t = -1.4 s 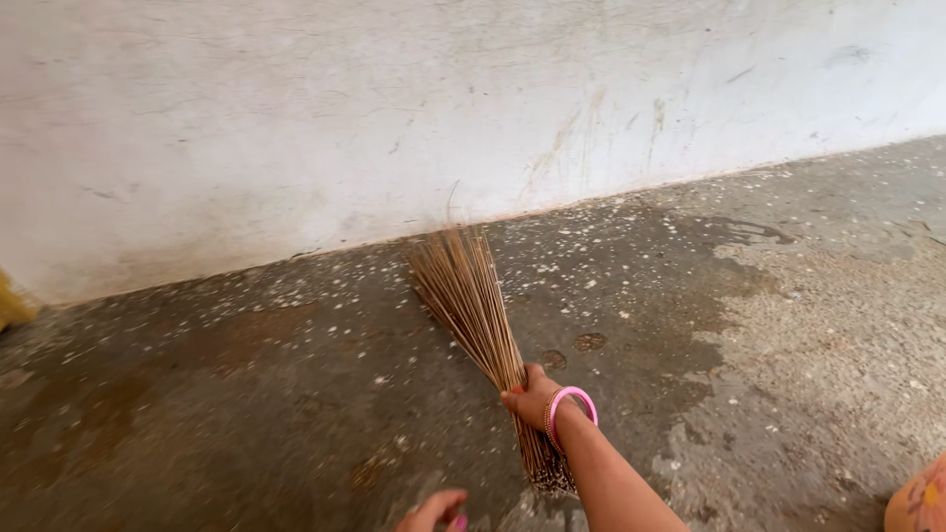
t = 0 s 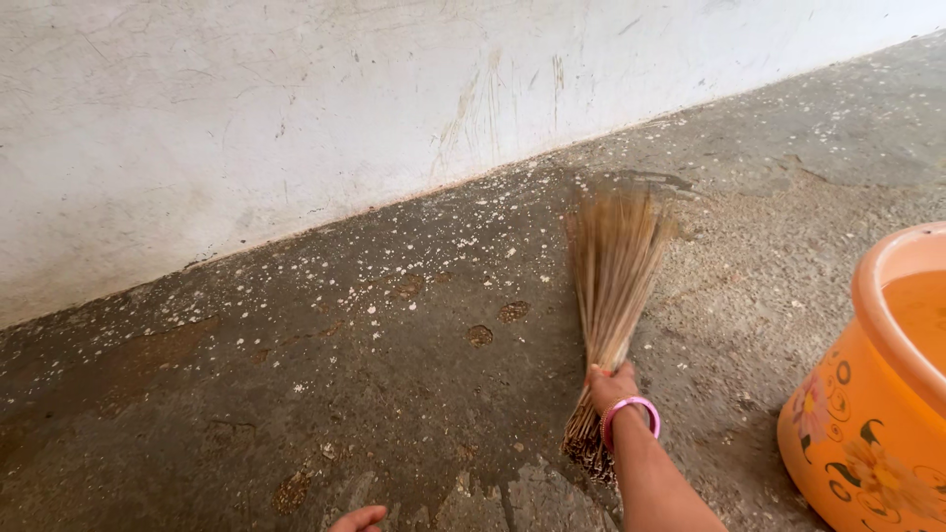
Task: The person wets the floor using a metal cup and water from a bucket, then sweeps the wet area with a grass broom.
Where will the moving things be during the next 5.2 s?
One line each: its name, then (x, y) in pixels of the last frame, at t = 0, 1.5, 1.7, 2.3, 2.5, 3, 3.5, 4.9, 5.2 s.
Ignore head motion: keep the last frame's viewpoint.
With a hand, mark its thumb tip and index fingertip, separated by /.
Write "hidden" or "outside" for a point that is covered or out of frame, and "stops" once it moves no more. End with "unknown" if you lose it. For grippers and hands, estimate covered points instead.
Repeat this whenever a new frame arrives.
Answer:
grass broom with orange band: (609, 328) (650, 364) (633, 366) (510, 394) (575, 401) (551, 394) (564, 411) (393, 458) (380, 475)
right hand: (591, 367)/(612, 364) (622, 423)/(672, 415) (600, 419)/(646, 413) (511, 498)/(548, 436) (549, 495)/(594, 448) (535, 496)/(585, 448) (531, 502)/(584, 463) (411, 527)/(417, 526) outside

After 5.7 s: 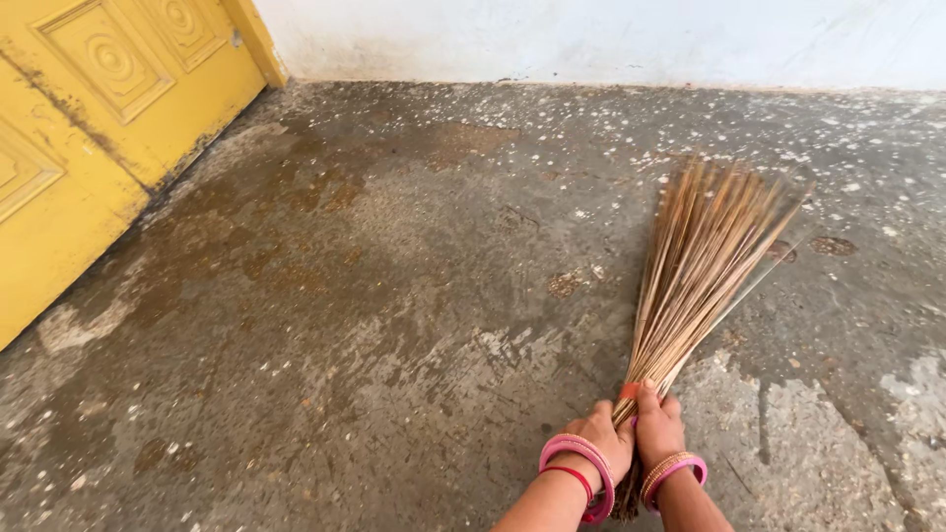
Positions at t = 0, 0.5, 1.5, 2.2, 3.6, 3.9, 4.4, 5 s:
grass broom with orange band: (673, 325) (565, 290) (592, 285) (596, 278) (610, 270) (653, 260) (662, 294) (648, 305)
left hand: (627, 416)/(603, 416) (584, 360)/(563, 384) (588, 373)/(570, 360) (528, 352)/(519, 344) (433, 392)/(425, 389) (460, 364)/(454, 360) (498, 348)/(489, 343) (510, 364)/(503, 360)
right hand: (644, 379)/(643, 388) (593, 327)/(573, 357) (582, 358)/(564, 365) (558, 350)/(557, 347) (563, 334)/(594, 341) (588, 331)/(620, 337) (594, 351)/(631, 367) (586, 374)/(621, 383)

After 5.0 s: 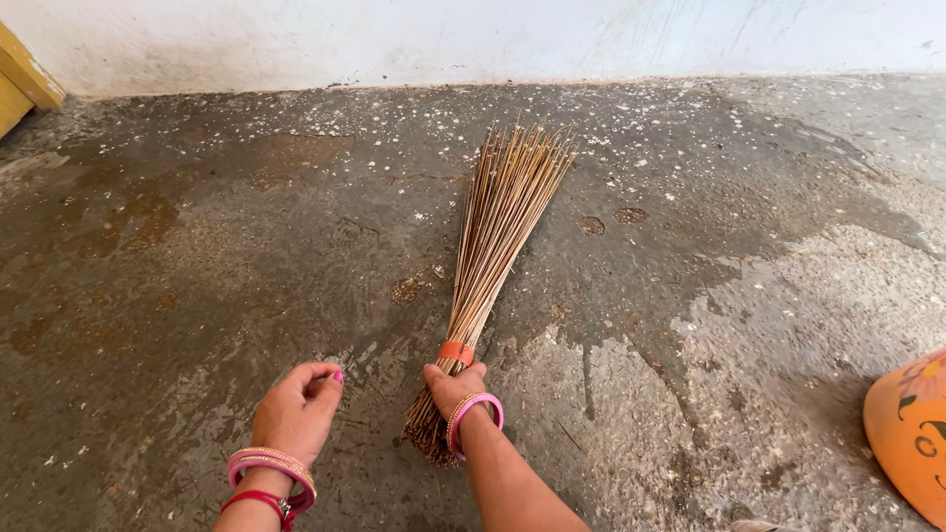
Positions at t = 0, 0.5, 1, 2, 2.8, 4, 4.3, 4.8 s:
grass broom with orange band: (477, 293) (480, 284) (468, 263) (367, 322) (399, 308) (422, 308) (480, 314) (499, 306)
left hand: (339, 378)/(336, 374) (428, 363)/(400, 340) (447, 386)/(399, 348) (409, 419)/(400, 428) (409, 412)/(384, 413) (429, 426)/(399, 424) (407, 434)/(395, 413) (448, 422)/(431, 410)
right hand: (429, 369)/(467, 370) (464, 325)/(466, 355) (480, 303)/(436, 340) (380, 387)/(385, 386) (394, 369)/(393, 372) (399, 381)/(410, 388) (423, 378)/(427, 394) (466, 368)/(473, 388)

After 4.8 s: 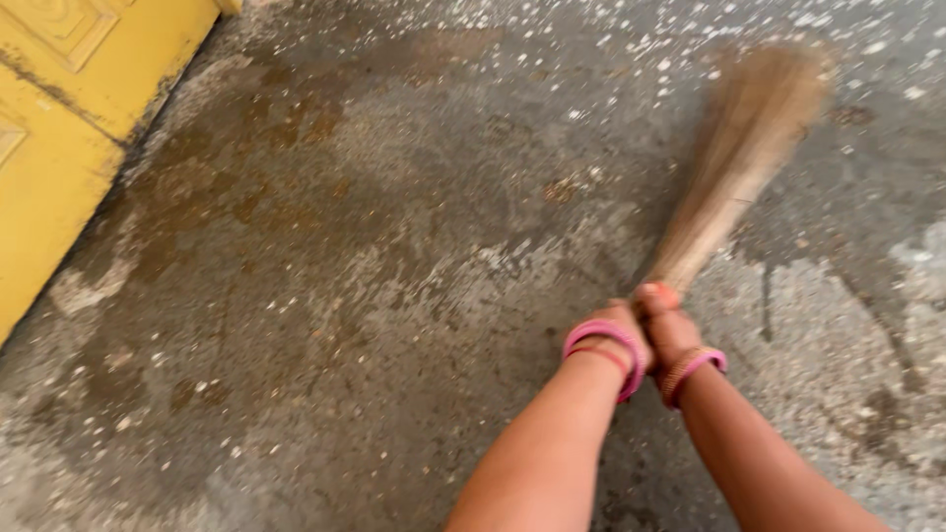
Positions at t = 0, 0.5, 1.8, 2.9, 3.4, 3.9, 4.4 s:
grass broom with orange band: (707, 219) (702, 225) (531, 236) (467, 281) (508, 246) (569, 200) (567, 154)
left hand: (649, 332)/(619, 320) (659, 361)/(623, 333) (602, 331)/(570, 329) (574, 364)/(551, 365) (604, 329)/(568, 328) (607, 301)/(562, 296) (552, 200)/(559, 218)
right hand: (650, 284)/(645, 307) (657, 300)/(665, 316) (541, 326)/(570, 284) (509, 361)/(524, 313) (538, 328)/(557, 280) (539, 279)/(568, 270) (566, 210)/(555, 214)

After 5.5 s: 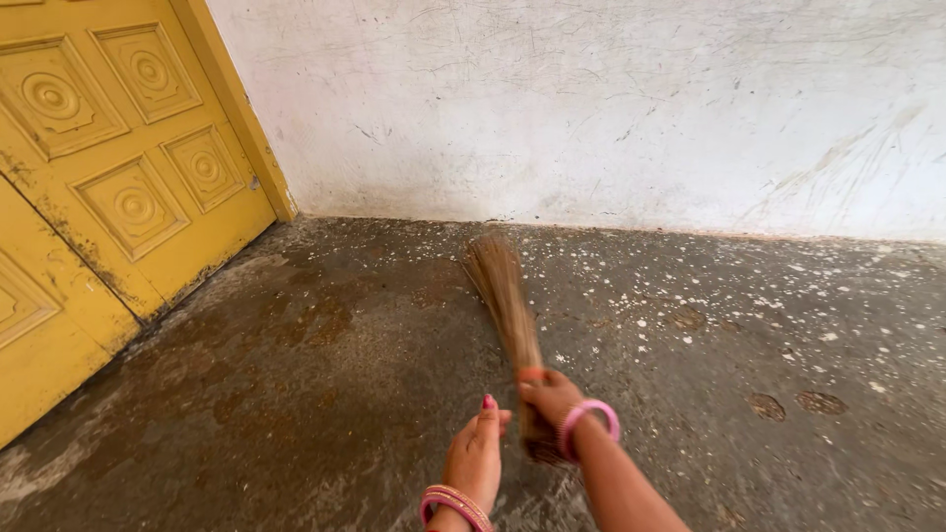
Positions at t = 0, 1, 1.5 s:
grass broom with orange band: (522, 343) (778, 385) (767, 387)
left hand: (485, 401)/(505, 418) (572, 389)/(585, 410) (645, 388)/(648, 411)
right hand: (524, 386)/(537, 371) (762, 437)/(778, 431) (766, 446)/(779, 437)

